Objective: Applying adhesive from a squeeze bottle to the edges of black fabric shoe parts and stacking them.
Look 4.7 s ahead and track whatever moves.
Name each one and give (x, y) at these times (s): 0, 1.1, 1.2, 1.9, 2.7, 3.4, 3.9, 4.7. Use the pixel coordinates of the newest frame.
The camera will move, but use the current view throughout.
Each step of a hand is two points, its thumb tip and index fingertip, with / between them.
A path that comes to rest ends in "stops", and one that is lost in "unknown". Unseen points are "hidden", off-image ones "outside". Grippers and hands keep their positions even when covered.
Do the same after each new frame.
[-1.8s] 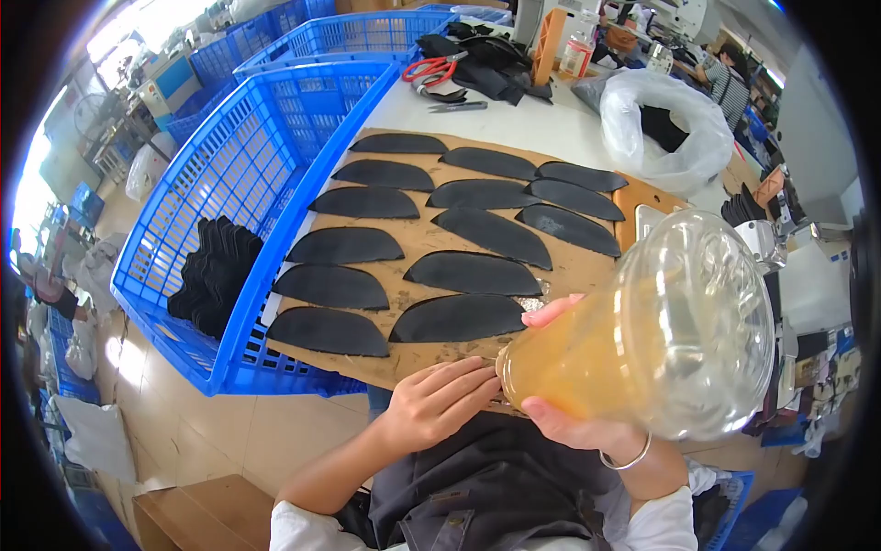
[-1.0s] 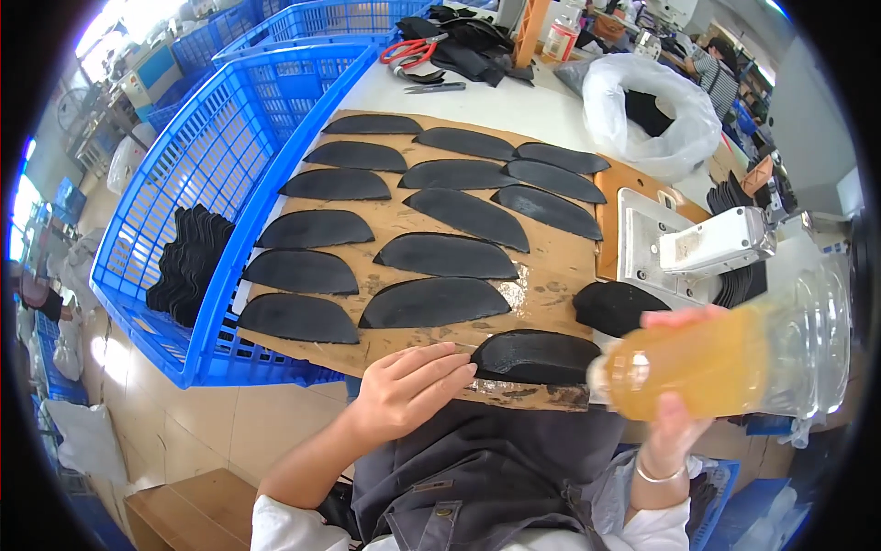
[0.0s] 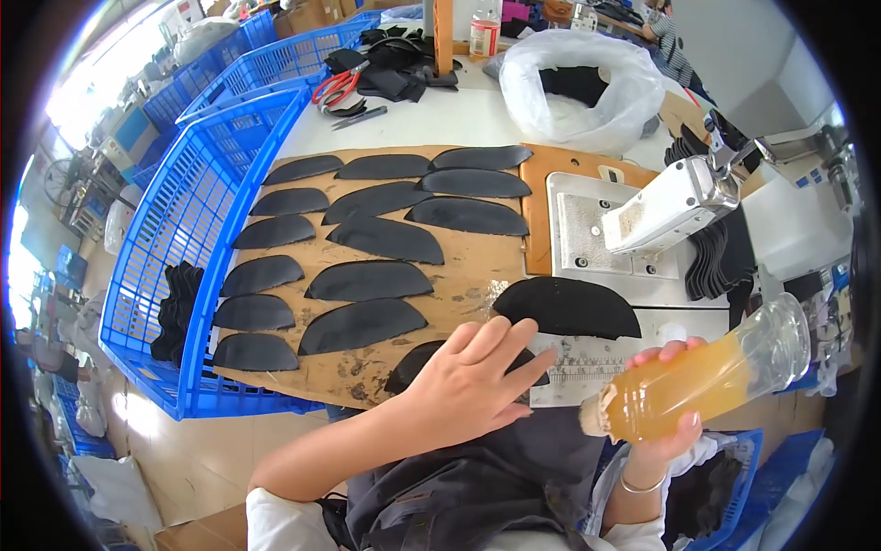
clear squeeze bottle of yellow adhesive: (695, 379) (626, 361) (625, 360) (617, 359) (657, 368) (652, 371) (658, 361) (558, 305)
black curved fabric shoe piece: (416, 364) (505, 361) (504, 361) (372, 324) (432, 190) (485, 247) (462, 245) (462, 245)
left hand: (522, 410)/(546, 363) (494, 383)/(488, 351) (490, 381)/(482, 350) (354, 324)/(350, 292) (442, 201)/(419, 201) (486, 262)/(458, 230) (406, 393)/(407, 371) (405, 395)/(403, 379)
right hand: (691, 415)/(694, 335) (638, 414)/(592, 339) (635, 415)/(590, 339) (618, 412)/(571, 343) (659, 424)/(613, 347) (656, 422)/(612, 349) (628, 421)/(629, 312) (466, 375)/(481, 299)

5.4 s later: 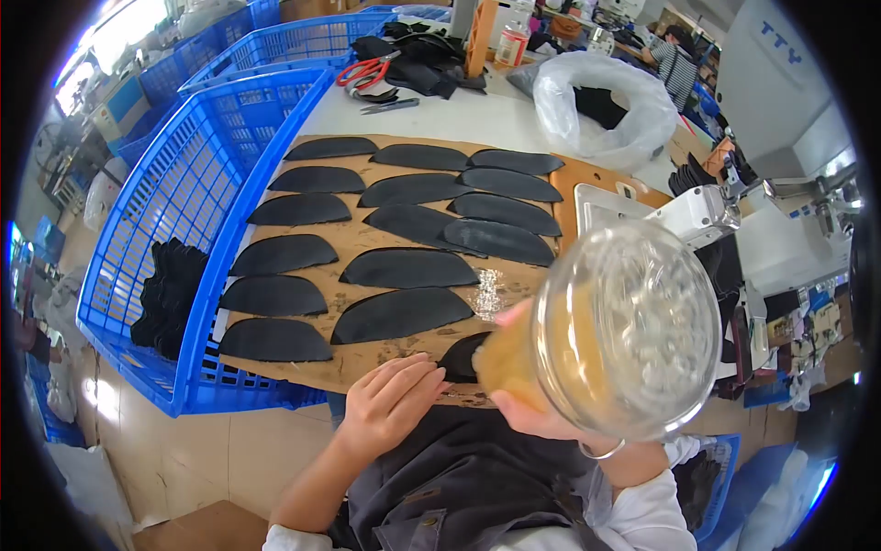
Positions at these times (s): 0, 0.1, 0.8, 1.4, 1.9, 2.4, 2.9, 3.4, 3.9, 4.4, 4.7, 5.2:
clear squeeze bottle of yellow adhesive: (599, 337) (639, 362) (703, 379) (676, 364) (644, 357) (665, 363) (661, 366) (681, 368) (567, 308) (630, 304) (676, 342) (697, 355)
black curved fabric shoe piece: (463, 358) (463, 358) (463, 358) (454, 360) (461, 300) (311, 131) (338, 155) (320, 162) stops
left hand: (439, 389)/(439, 376) (437, 388)/(434, 375) (554, 401)/(570, 355) (554, 383)/(567, 369) (455, 291)/(442, 292) (315, 129)/(307, 129) (345, 172)/(335, 166) (363, 253)/(349, 240) (431, 395)/(437, 375) (425, 390)/(435, 373) (424, 387)/(435, 375) (432, 387)/(435, 374)
right hand: (499, 401)/(518, 323) (546, 405)/(572, 332) (705, 409)/(691, 347) (679, 409)/(647, 344) (657, 398)/(617, 340) (679, 397)/(639, 335) (676, 395)/(638, 341) (680, 407)/(664, 331) (502, 392)/(531, 307) (544, 372)/(564, 313) (595, 395)/(633, 293) (618, 390)/(661, 324)

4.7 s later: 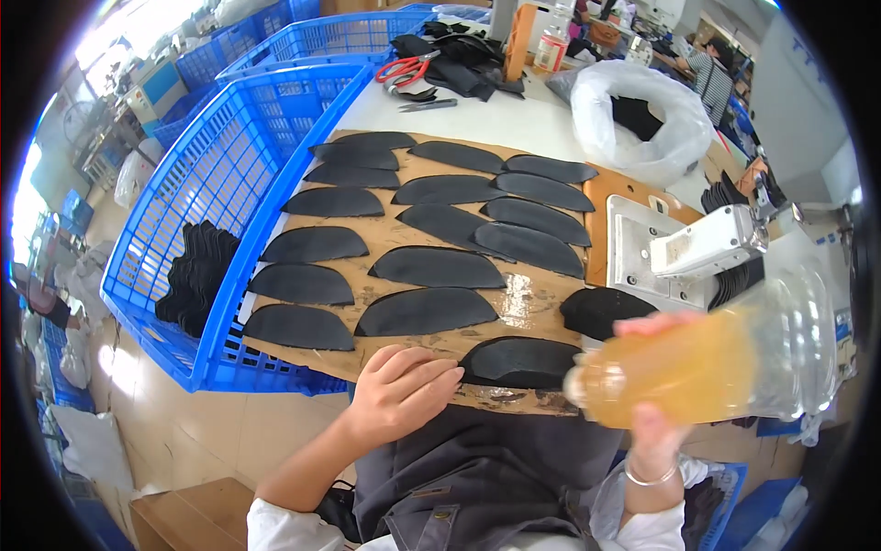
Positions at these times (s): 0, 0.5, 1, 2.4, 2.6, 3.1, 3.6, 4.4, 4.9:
clear squeeze bottle of yellow adhesive: (699, 361) (718, 377) (727, 399) (669, 376) (676, 380) (682, 383) (673, 348) (678, 334) (571, 357)
black curved fabric shoe piece: (519, 362) (519, 362) (519, 362) (261, 199) (312, 154) (367, 185) (348, 186) stops
left hand: (447, 384)/(459, 373) (455, 384)/(459, 372) (578, 407)/(607, 369) (260, 190)/(264, 189) (324, 153)/(311, 150) (358, 197)/(351, 185) (454, 391)/(468, 368) (449, 388)/(461, 371) (451, 385)/(460, 374)
right hand: (615, 407)/(663, 307) (638, 405)/(687, 342) (712, 425)/(719, 365) (680, 409)/(646, 345) (688, 412)/(653, 347) (695, 413)/(662, 354) (615, 406)/(638, 300) (600, 383)/(643, 312) (525, 401)/(562, 332)

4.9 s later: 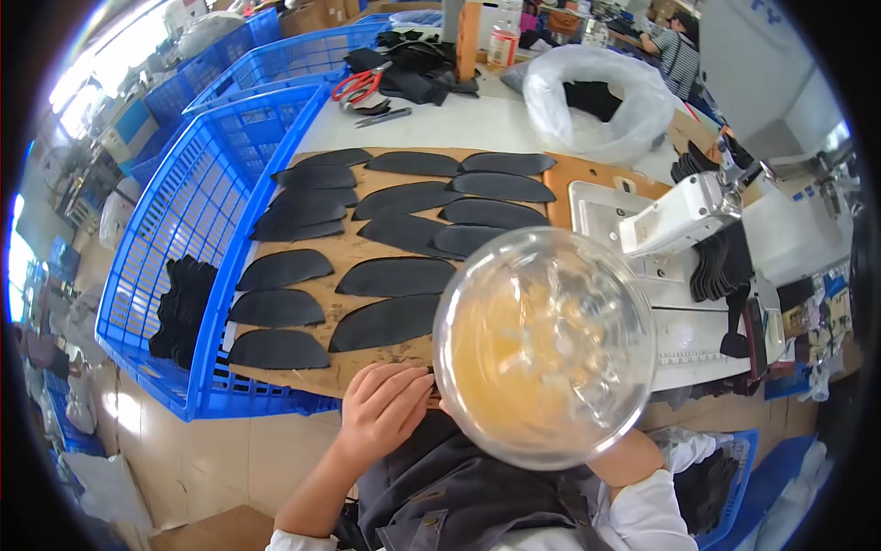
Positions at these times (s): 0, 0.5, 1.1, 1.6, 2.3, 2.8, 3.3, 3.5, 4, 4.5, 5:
clear squeeze bottle of yellow adhesive: (540, 351) (727, 364) (687, 360) (681, 359) (670, 357) (653, 353) (659, 356) (661, 354) (665, 348) (539, 337) (679, 327)
black curved fabric shoe piece: (514, 361) (514, 361) (514, 361) (514, 361) (541, 371) (413, 319) (314, 241) (313, 244) (295, 246) stops
left hand: (430, 390)/(435, 378) (531, 393)/(545, 357) (568, 393)/(564, 368) (561, 388)/(565, 369) (564, 379)/(568, 359) (380, 311)/(367, 314) (316, 235)/(306, 230) (322, 249)/(314, 243) (386, 332)/(393, 302) (437, 398)/(439, 379) (435, 393)/(438, 379)
right hand: (501, 399)/(525, 328) (706, 386)/(719, 328) (696, 396)/(661, 332) (684, 402)/(652, 335) (674, 397)/(637, 334) (658, 397)/(626, 330) (670, 389)/(634, 328) unknown

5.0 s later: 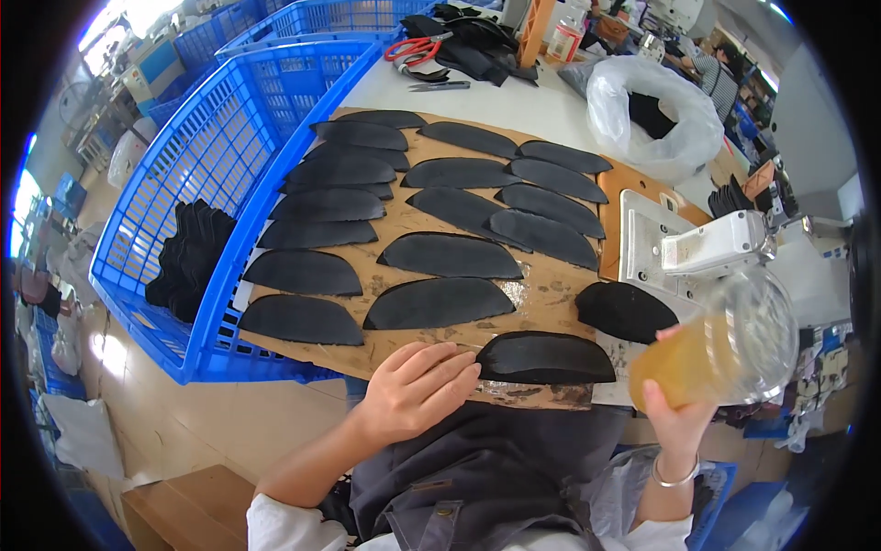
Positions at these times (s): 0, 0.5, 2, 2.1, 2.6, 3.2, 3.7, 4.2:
clear squeeze bottle of yellow adhesive: (713, 349) (640, 376) (680, 372) (675, 371) (676, 372) (686, 378) (633, 332) (677, 322)
black curved fabric shoe piece: (545, 357) (545, 357) (574, 360) (545, 361) (285, 218) (328, 244) (311, 247) (311, 247)
left hand: (465, 383)/(474, 369) (458, 386)/(467, 370) (578, 375)/(580, 357) (569, 366)/(560, 355) (307, 224)/(288, 225) (349, 269)/(310, 247) (469, 389)/(476, 370) (464, 384)/(472, 369)
right hand: (637, 388)/(686, 325) (539, 407)/(577, 328) (685, 411)/(649, 348) (686, 410)/(649, 349) (696, 398)/(660, 341) (703, 413)/(672, 347) (516, 402)/(568, 288) (591, 367)/(631, 301)

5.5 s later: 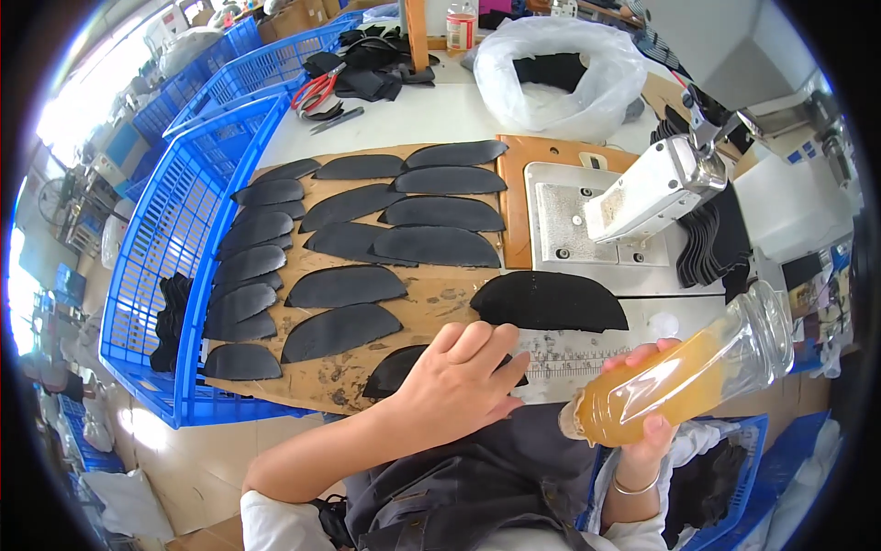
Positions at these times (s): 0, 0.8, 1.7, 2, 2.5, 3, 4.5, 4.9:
clear squeeze bottle of yellow adhesive: (680, 377) (650, 369) (640, 371) (638, 373) (618, 368) (591, 362) (455, 339) (624, 319)
black curved fabric shoe piece: (396, 369) (396, 369) (396, 369) (396, 369) (491, 363) (216, 324) (223, 343) (223, 343)
left hand: (511, 405)/(528, 361) (500, 405)/(513, 363) (504, 398)/(518, 369) (507, 397)/(516, 375) (499, 386)/(487, 372) (188, 331)/(181, 338) (384, 414)/(375, 388) (376, 406)/(373, 386)
right hand: (655, 417)/(665, 334) (648, 411)/(619, 341) (641, 409)/(608, 344) (635, 417)/(610, 343) (627, 409)/(582, 341) (605, 402)/(568, 331) (372, 400)/(368, 319) (546, 374)/(584, 298)

